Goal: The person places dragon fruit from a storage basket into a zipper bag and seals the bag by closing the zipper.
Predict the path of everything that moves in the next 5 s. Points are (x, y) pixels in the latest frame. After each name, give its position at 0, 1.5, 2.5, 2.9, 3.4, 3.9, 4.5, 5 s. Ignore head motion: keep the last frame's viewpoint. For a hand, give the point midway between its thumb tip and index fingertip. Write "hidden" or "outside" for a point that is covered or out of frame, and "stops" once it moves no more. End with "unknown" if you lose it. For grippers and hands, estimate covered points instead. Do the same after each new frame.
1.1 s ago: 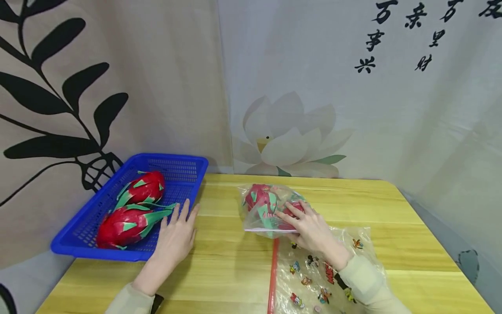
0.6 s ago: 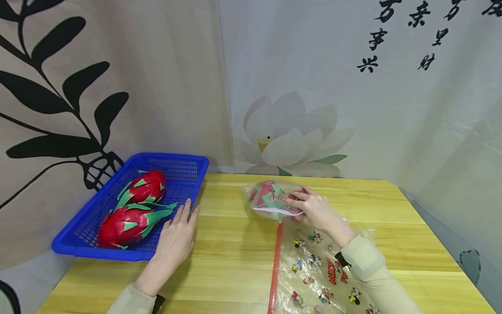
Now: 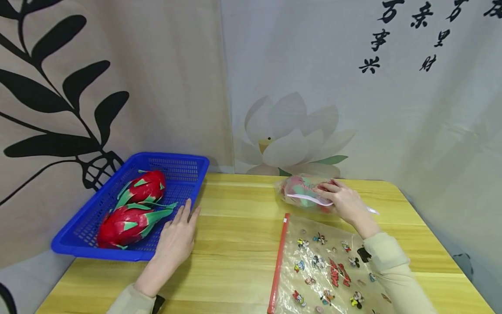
pink-zipper clear bag containing two dragon fruits: (312, 194) (382, 199) (388, 206) stops
red-zipper clear bag with cartoon print: (331, 270) (331, 270) (298, 274) (295, 270) (286, 248) (275, 236) (275, 227) (278, 213)
right hand: (313, 199) (387, 213) (283, 241) (244, 274) (243, 272) (243, 270) (252, 254) (266, 226)

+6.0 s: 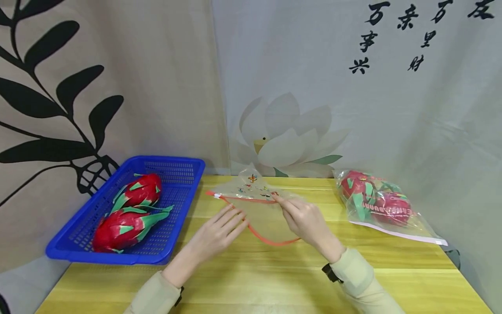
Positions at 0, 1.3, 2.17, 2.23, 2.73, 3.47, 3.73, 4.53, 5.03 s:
red dragon fruit with green tips: (123, 229) (123, 229) (123, 229) (123, 229) (123, 229) (129, 229) (130, 227) (137, 214) (155, 198)
left hand: (237, 221) (242, 226) (242, 228) (241, 228) (198, 203) (134, 230) (137, 227) (138, 218) (156, 208)
right hand: (273, 200) (279, 190) (282, 178) stops

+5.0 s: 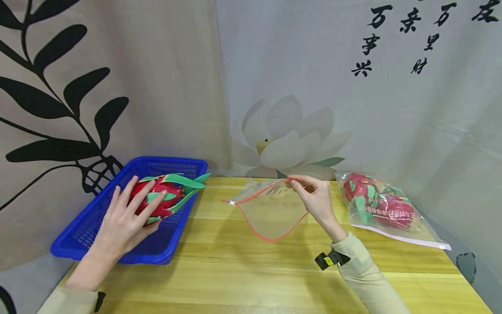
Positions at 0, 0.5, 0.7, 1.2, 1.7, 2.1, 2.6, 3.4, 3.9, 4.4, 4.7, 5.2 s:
red-zipper clear bag with cartoon print: (269, 208) (268, 208) (271, 209) (274, 211) (271, 196) (268, 195) (268, 196) (265, 195) (263, 193) (263, 193) (260, 190) (277, 189)
red dragon fruit with green tips: (158, 198) (190, 204) (208, 206) (235, 212) (250, 217) (254, 222) (256, 224) (261, 220) (260, 216) (260, 216) (259, 215) (266, 205)
left hand: (158, 209) (194, 221) (212, 225) (236, 222) (250, 226) (258, 227) (266, 239) (262, 224) (264, 218) (262, 216) (270, 219) (270, 222)
right hand: (285, 180) (284, 179) (283, 179) (281, 179) (278, 181) (275, 183) (276, 183) (275, 182) (273, 183) (272, 184) (269, 185) (278, 180)

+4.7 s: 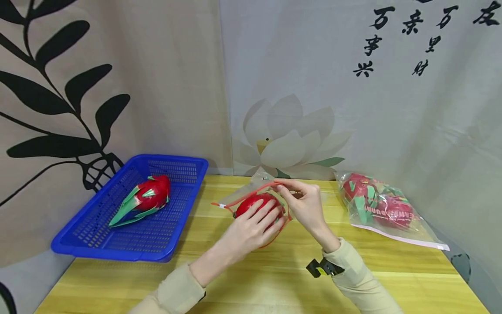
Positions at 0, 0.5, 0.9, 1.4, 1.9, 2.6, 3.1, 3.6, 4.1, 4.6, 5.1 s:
red-zipper clear bag with cartoon print: (262, 189) (279, 188) (289, 203) (288, 199) (292, 206) (296, 209) (299, 210) (299, 209) (297, 216) (282, 238) (284, 241)
red dragon fruit with green tips: (261, 214) (269, 204) (275, 213) (277, 215) (273, 220) (269, 217) (273, 219) (276, 214) (275, 218) (264, 228) (269, 227)
left hand: (271, 218) (272, 220) (274, 222) (283, 229) (279, 231) (270, 228) (268, 241) (261, 234) (260, 231) (263, 234) (253, 228)
right hand: (271, 184) (279, 179) (280, 180) (280, 181) (281, 181) (283, 178) (285, 176) (287, 172) (290, 169) (284, 173) (278, 181)

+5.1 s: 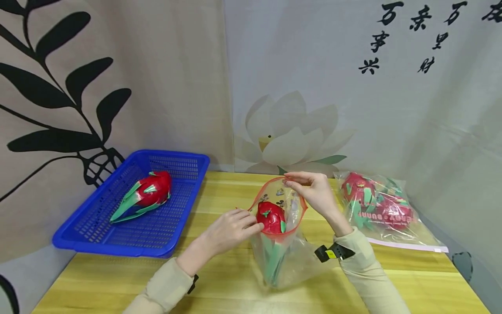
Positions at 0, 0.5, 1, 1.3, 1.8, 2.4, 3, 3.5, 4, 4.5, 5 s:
red-zipper clear bag with cartoon print: (286, 239) (285, 231) (278, 220) (284, 219) (286, 208) (283, 205) (269, 192) (261, 211) (264, 192) (270, 201) (279, 214)
red dragon fruit with green tips: (271, 225) (272, 220) (267, 210) (274, 208) (276, 199) (269, 201) (255, 187) (247, 212) (253, 186) (260, 198) (268, 206)
left hand: (255, 225) (256, 219) (247, 206) (247, 215) (246, 208) (248, 201) (240, 179) (244, 180) (236, 177) (243, 200) (271, 209)
right hand: (281, 179) (283, 167) (285, 160) (285, 162) (281, 155) (289, 159) (298, 151) (289, 161) (294, 153) (289, 157) (275, 163)

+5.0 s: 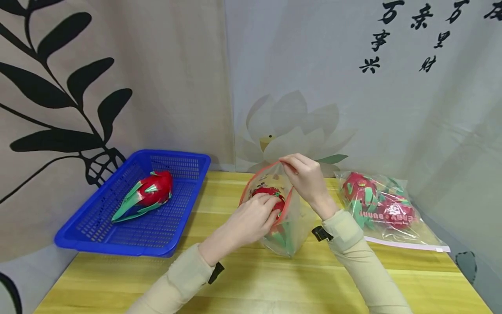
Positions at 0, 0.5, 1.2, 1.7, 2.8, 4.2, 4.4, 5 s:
red-zipper clear bag with cartoon print: (280, 213) (273, 211) (267, 205) (265, 207) (268, 204) (268, 200) stops
red dragon fruit with green tips: (269, 205) (269, 205) (268, 201) (262, 204) (270, 204) (279, 204) (275, 199) (272, 200)
left hand: (272, 208) (269, 206) (260, 199) (258, 203) (266, 208) (280, 210) (278, 208) (275, 211)
right hand: (276, 162) (272, 165) (272, 170) (260, 173) (279, 170) (293, 176) (291, 176) (290, 169)

